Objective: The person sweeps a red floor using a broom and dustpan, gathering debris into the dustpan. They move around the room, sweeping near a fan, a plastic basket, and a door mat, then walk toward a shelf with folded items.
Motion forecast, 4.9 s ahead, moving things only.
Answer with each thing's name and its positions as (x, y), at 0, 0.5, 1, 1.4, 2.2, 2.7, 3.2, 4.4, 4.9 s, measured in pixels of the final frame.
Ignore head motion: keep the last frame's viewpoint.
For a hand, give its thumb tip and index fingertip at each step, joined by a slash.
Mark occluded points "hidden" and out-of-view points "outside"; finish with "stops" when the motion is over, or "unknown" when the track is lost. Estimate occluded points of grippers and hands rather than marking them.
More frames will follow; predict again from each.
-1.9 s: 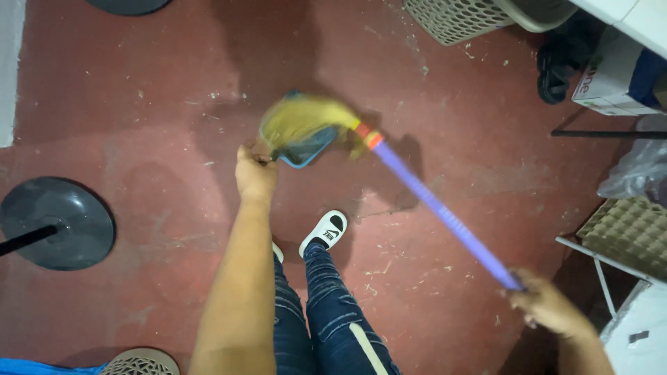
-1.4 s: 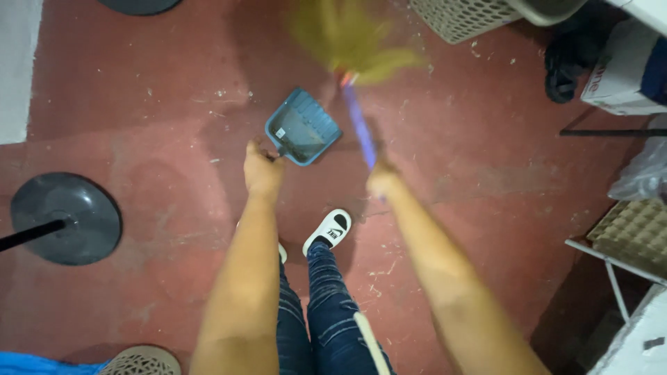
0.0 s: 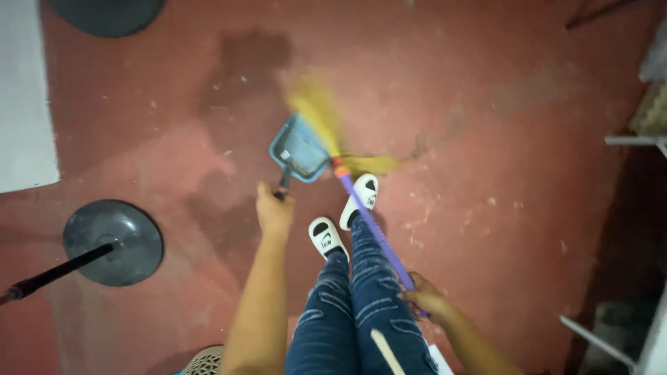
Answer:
yellow broom with purple handle: (342, 172) (469, 152) (539, 348) (527, 326) (518, 175) outside (479, 158) (505, 169) (588, 159)
blue dustpan with black handle: (299, 150) (332, 159) (400, 168) (449, 161) (490, 147) (483, 146) (471, 144) (486, 144) (487, 146)
left hand: (285, 198)/(278, 190) (289, 200)/(283, 177) (355, 200)/(353, 171) (409, 190)/(405, 162) (444, 155)/(436, 132) (441, 156)/(434, 135) (437, 155)/(425, 134) (441, 155)/(436, 132) (437, 151)/(434, 132)
right hand: (401, 296)/(402, 284) (496, 338)/(504, 332) outside (517, 328)/(519, 329) (570, 310)/(566, 304) (627, 279)/(630, 274) (474, 262)/(480, 256) (495, 275)/(493, 274) (585, 314)/(582, 306)

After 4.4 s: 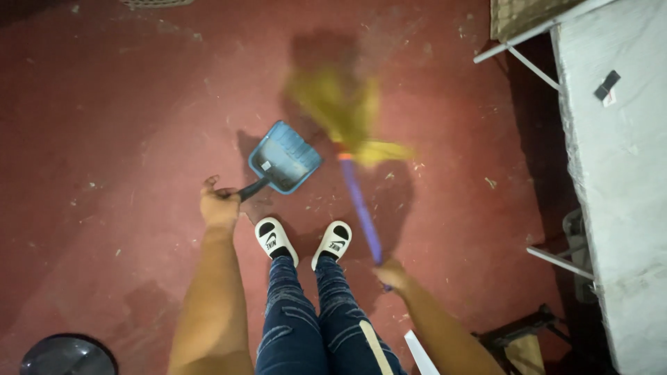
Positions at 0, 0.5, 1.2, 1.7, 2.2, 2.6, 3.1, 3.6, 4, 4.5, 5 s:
yellow broom with purple handle: (345, 157) (407, 115) (387, 200) (366, 143) (467, 273) (482, 215) (499, 151) (505, 155) (522, 67) (384, 139) (468, 111)
blue dustpan with black handle: (283, 159) (289, 158) (291, 160) (289, 158) (336, 151) (407, 118) (413, 119) (395, 121) (358, 124) (331, 133) (323, 129)
left hand: (235, 196)/(218, 178) (229, 194)/(215, 179) (234, 202)/(231, 190) (228, 202)/(226, 180) (283, 205)/(287, 187) (357, 173)/(360, 161) (383, 138)/(384, 125) (350, 149)/(348, 135) (313, 152)/(307, 140) (285, 156)/(278, 139) (289, 161)/(286, 144)
right hand: (374, 268)/(377, 266) (461, 276)/(462, 266) (365, 304)/(370, 300) (378, 314)/(379, 303) (412, 321)/(416, 323) (452, 272)/(448, 275) (481, 251)/(495, 237) (565, 307)/(571, 308) (504, 166)/(511, 164) (459, 250)/(455, 237) (453, 234)/(462, 227)

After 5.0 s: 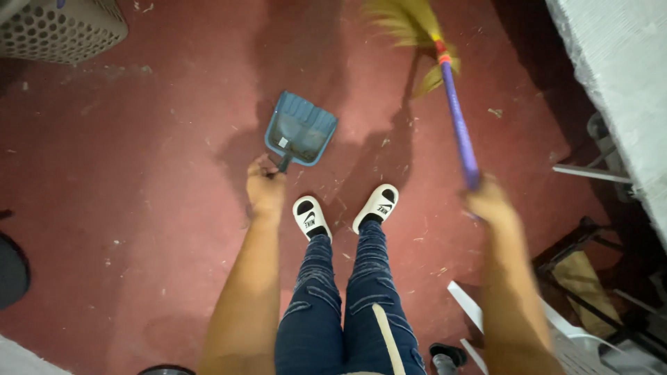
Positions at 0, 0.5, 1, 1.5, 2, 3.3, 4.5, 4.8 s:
yellow broom with purple handle: (444, 60) (309, 139) (581, 81) (591, 101) (653, 140) (535, 155) (440, 163) (542, 112)
blue dustpan with black handle: (299, 130) (297, 132) (321, 131) (387, 123) (391, 136) (406, 131) (402, 131) (400, 132)
black and white paper tag: outside outside outside outside outside outside (397, 146) (397, 146)
left hand: (276, 174)/(268, 158) (279, 173)/(274, 159) (303, 185)/(300, 161) (359, 176)/(356, 150) (373, 176)/(372, 151) (374, 153)/(370, 129) (362, 149)/(358, 126) (359, 151)/(354, 130)
right hand: (462, 196)/(470, 185) (395, 255)/(393, 234) (608, 308)/(614, 255) (567, 244)/(568, 225) (614, 349)/(631, 318) (539, 326)/(547, 307) (541, 319)/(535, 306) (555, 266)/(562, 261)

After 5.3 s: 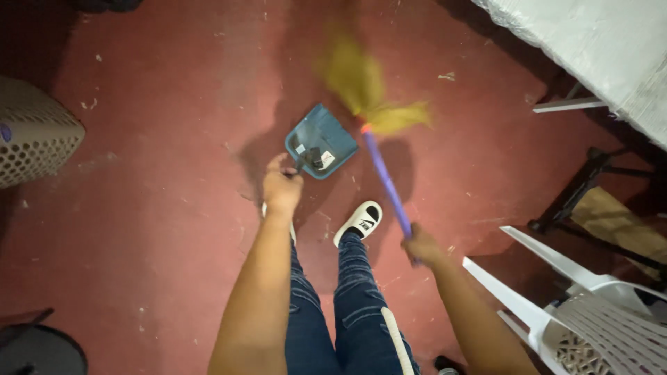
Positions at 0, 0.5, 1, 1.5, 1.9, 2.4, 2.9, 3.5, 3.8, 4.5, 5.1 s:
yellow broom with purple handle: (367, 129) (399, 87) (413, 169) (303, 163) (513, 173) (550, 189) (438, 162) (554, 210) (450, 181) (541, 211) (387, 150)
blue dustpan with black handle: (320, 143) (274, 137) (250, 130) (267, 135) (307, 129) (401, 132) (407, 146) (410, 139) (406, 142) (409, 141) (378, 123)
black and white paper tag: (322, 159) (272, 151) (252, 146) (272, 145) (305, 145) (391, 147) (398, 156) (396, 154) (394, 156) (398, 155) (363, 138)
left hand: (295, 178)/(287, 158) (236, 194)/(231, 172) (211, 187)/(210, 161) (202, 169)/(199, 140) (246, 167)/(244, 136) (342, 173)/(348, 147) (359, 158)/(359, 129) (348, 159)/(348, 137) (347, 159)/(346, 133) (359, 157)/(361, 135) (310, 124)/(321, 99)
right hand: (405, 242)/(408, 234) (461, 284)/(464, 266) (382, 238)/(381, 236) (341, 328)/(347, 316) (494, 336)/(489, 329) (492, 251)/(490, 251) (485, 334)/(489, 326) (492, 265)/(490, 263) (408, 285)/(415, 277) (489, 321)/(492, 317) (338, 267)/(339, 259)

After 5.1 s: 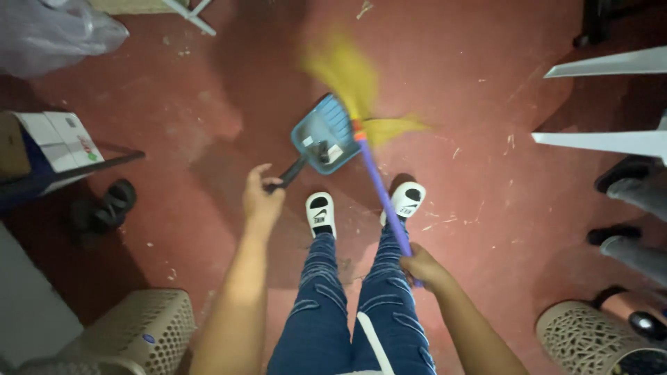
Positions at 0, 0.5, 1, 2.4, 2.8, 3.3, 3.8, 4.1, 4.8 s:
yellow broom with purple handle: (360, 136) (412, 51) (296, 82) (289, 255) (398, 338) outside (321, 298) (418, 359) outside
blue dustpan with black handle: (325, 136) (237, 159) (230, 203) (383, 343) (405, 353) (418, 373) outside outside outside
black and white paper tag: (329, 153) (239, 175) (240, 214) (392, 337) (411, 345) (425, 365) (437, 369) (441, 368) outside
left hand: (279, 191)/(269, 166) (198, 226)/(184, 199) (221, 279)/(200, 268) outside outside outside outside outside outside
right hand: (402, 264)/(400, 254) (474, 224)/(476, 226) (353, 177)/(369, 160) (369, 227)/(364, 212) (451, 265)/(439, 263) (333, 298)/(323, 294) (361, 250)/(361, 240) (433, 312)/(426, 311) outside

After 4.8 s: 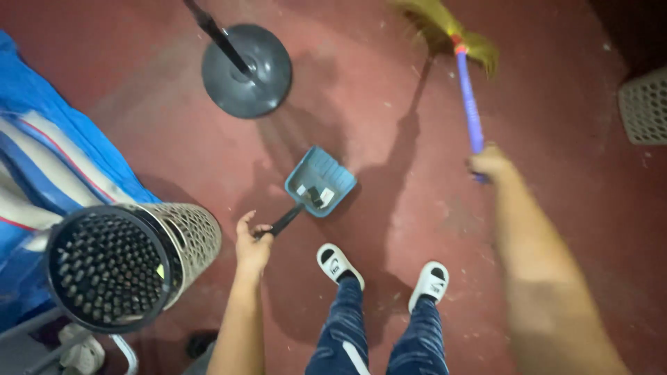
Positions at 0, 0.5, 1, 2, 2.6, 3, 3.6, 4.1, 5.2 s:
yellow broom with purple handle: (461, 50) (357, 156) (425, 91) (387, 136) (356, 193) (366, 124) (504, 179) (322, 134) (214, 137)
blue dustpan with black handle: (319, 182) (282, 179) (277, 182) (279, 184) (273, 187) (258, 188) (186, 174) (157, 167) (86, 159)
black and white paper tag: (321, 196) (285, 192) (281, 195) (283, 198) (277, 201) (265, 200) (195, 188) (161, 182) (88, 172)
left hand: (269, 236)/(253, 214) (239, 215)/(223, 203) (246, 226)/(232, 209) (248, 229)/(233, 211) (246, 232)/(232, 213) (231, 250)/(215, 233) (167, 217)/(143, 204) (121, 175)/(102, 163) (70, 204)/(49, 180)
right hand: (466, 168)/(472, 159) (410, 268)/(411, 252) (511, 242)/(514, 246) (483, 295)/(483, 287) (395, 295)/(398, 293) (471, 271)/(468, 259) (502, 199)/(506, 192) (336, 207)/(345, 200) (295, 243)/(299, 238)

